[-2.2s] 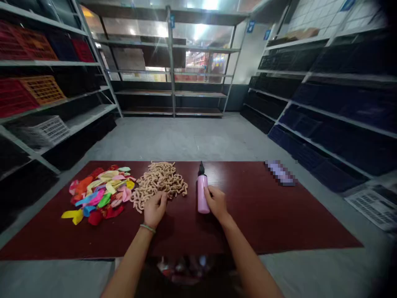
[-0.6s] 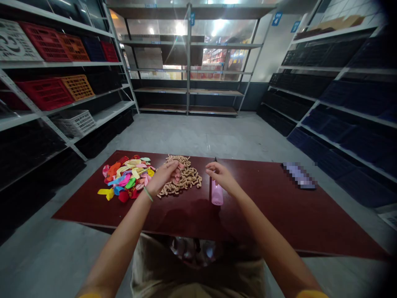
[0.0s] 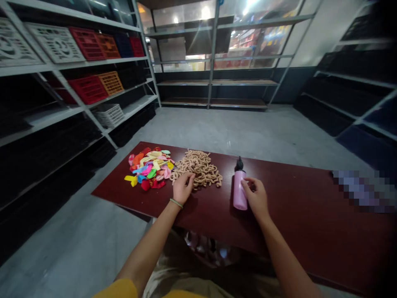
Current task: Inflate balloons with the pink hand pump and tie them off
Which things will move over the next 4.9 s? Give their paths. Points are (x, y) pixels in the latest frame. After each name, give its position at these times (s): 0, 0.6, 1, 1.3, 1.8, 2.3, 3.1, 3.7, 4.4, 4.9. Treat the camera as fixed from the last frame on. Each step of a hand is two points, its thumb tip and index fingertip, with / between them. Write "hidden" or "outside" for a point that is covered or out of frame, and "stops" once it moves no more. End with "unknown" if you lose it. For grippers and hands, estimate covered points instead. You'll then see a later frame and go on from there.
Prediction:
pink hand pump: (240, 187) (237, 187) (243, 181) (245, 183) (244, 197) (230, 177) (227, 179) (224, 180) (225, 227) (227, 232)
pale yellow balloon: hidden hidden (151, 160) (157, 155) (205, 150) (188, 153) (192, 154) (196, 155) (179, 156) (191, 162)
left hand: (193, 177)/(195, 176) (157, 164)/(154, 170) (156, 161)/(154, 165) (154, 152)/(158, 157) (197, 154)/(198, 149) (190, 151)/(191, 147) (197, 154)/(197, 148) (200, 154)/(203, 156) (192, 160)/(192, 164) (202, 176)/(203, 181)
right hand: (243, 182)/(244, 180) (230, 184)/(239, 174) (241, 179)/(240, 173) (247, 182)/(239, 177) (237, 200)/(239, 178) (230, 182)/(230, 166) (229, 184)/(227, 169) (224, 187)/(224, 168) (216, 228)/(214, 205) (218, 230)/(214, 210)

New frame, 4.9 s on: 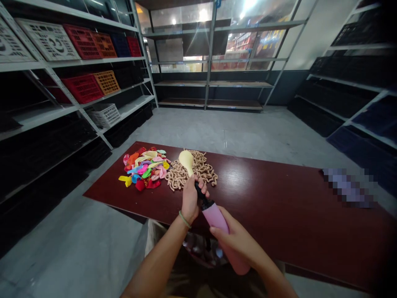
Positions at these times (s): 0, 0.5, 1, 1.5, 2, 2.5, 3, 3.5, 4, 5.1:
pink hand pump: (221, 229) (219, 229) (224, 233) (222, 227) (230, 243) (222, 231) (232, 239) (222, 226) (233, 241) (225, 240)
pale yellow balloon: (186, 160) (188, 173) (171, 156) (183, 162) (168, 158) (176, 164) (162, 154) (180, 164) (171, 161) (177, 159)
left hand: (196, 174)/(197, 179) (194, 173)/(196, 176) (176, 159)/(181, 170) (188, 173)/(193, 184) (178, 167)/(183, 175) (186, 175)/(192, 184) (172, 162)/(177, 170) (189, 173)/(194, 182) (181, 171)/(186, 179) (187, 173)/(192, 182)
right hand: (212, 227)/(209, 208) (211, 229)/(208, 207) (219, 242)/(215, 213) (217, 236)/(213, 213) (225, 252)/(218, 222) (218, 242)/(211, 216) (231, 251)/(222, 223) (215, 230)/(211, 211) (232, 255)/(222, 228) (217, 242)/(211, 220)

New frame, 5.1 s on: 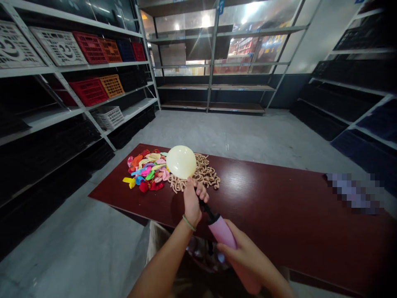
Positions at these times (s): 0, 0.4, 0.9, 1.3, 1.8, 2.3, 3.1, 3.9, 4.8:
pink hand pump: (228, 244) (229, 247) (224, 239) (232, 252) (222, 241) (232, 254) (234, 253) (230, 252) (220, 240)
pale yellow balloon: (181, 162) (173, 158) (186, 163) (163, 154) (187, 163) (166, 154) (169, 152) (172, 156) (182, 160)
left hand: (191, 176)/(196, 186) (181, 171)/(186, 180) (194, 180)/(199, 189) (176, 167)/(180, 175) (190, 178)/(195, 187) (178, 170)/(184, 178) (176, 166)/(181, 174) (184, 174)/(189, 183) (190, 179)/(194, 188)
right hand: (220, 246)/(214, 224) (225, 257)/(217, 229) (215, 241)/(211, 221) (227, 263)/(219, 234) (215, 244)/(209, 222) (224, 258)/(215, 232) (226, 259)/(217, 232) (221, 254)/(214, 231) (212, 240)/(207, 220)

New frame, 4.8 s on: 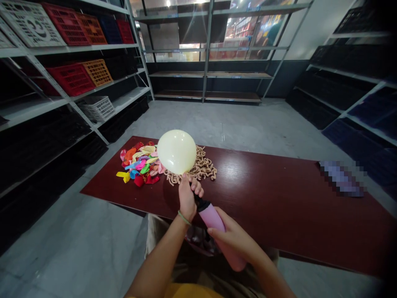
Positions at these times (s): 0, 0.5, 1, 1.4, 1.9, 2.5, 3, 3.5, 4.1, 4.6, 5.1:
pink hand pump: (218, 229) (226, 238) (221, 229) (244, 242) (261, 194) (261, 191) (271, 199) stops
pale yellow balloon: (177, 151) (161, 143) (178, 145) (152, 140) (167, 146) (172, 147) (176, 148) (186, 146) (196, 145) (210, 147) (232, 156)
short tan rope piece: hidden hidden hidden hidden hidden hidden hidden (221, 170) (222, 170) (226, 173) (225, 184)
left hand: (186, 171)/(191, 180) (176, 162)/(181, 170) (189, 167)/(195, 175) (172, 155)/(177, 164) (180, 172)/(183, 182) (180, 174)/(183, 182) (184, 175)/(186, 184) (192, 174)/(194, 184) (208, 168)/(211, 176) (212, 172)/(211, 182) (224, 186)/(223, 199)
right hand: (209, 230)/(205, 211) (218, 240)/(210, 216) (211, 228)/(209, 198) (232, 236)/(229, 207) (257, 197)/(255, 181) (251, 194)/(254, 177) (228, 182)/(225, 174) (225, 170)/(223, 171) (227, 165)/(225, 166) (235, 168)/(232, 168) (233, 174)/(228, 172)

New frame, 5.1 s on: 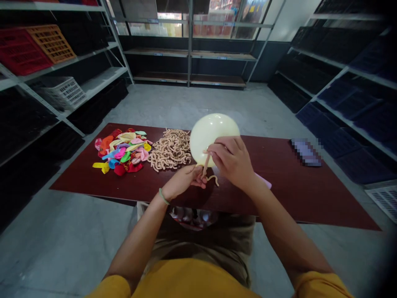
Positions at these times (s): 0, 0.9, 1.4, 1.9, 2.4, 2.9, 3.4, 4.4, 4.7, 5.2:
pale yellow balloon: (212, 136) (220, 146) (197, 130) (198, 138) (202, 143) (199, 138) (203, 145) (194, 139) (196, 137) (190, 139)
short tan rope piece: (206, 164) (196, 182) (186, 182) (191, 177) (194, 169) (197, 175) (191, 177) (199, 170) (199, 170) (196, 170)
left hand: (205, 166)/(205, 179) (192, 165)/(190, 182) (178, 165)/(174, 178) (187, 165)/(185, 176) (190, 164)/(194, 175) (189, 164)/(189, 172) (188, 167)/(187, 171) stops

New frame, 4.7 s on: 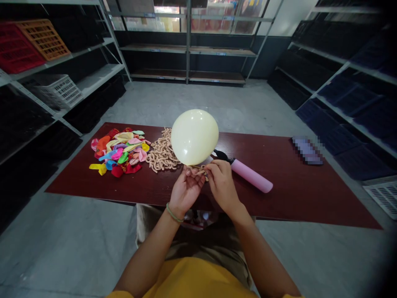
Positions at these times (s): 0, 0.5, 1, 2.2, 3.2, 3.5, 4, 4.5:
right hand: (209, 171)/(203, 170) (205, 173)/(199, 171) (200, 166)/(198, 164) (198, 167)/(196, 163) (200, 168)/(197, 164) (202, 165)/(201, 163) (208, 168)/(199, 168) (209, 168)/(202, 165)

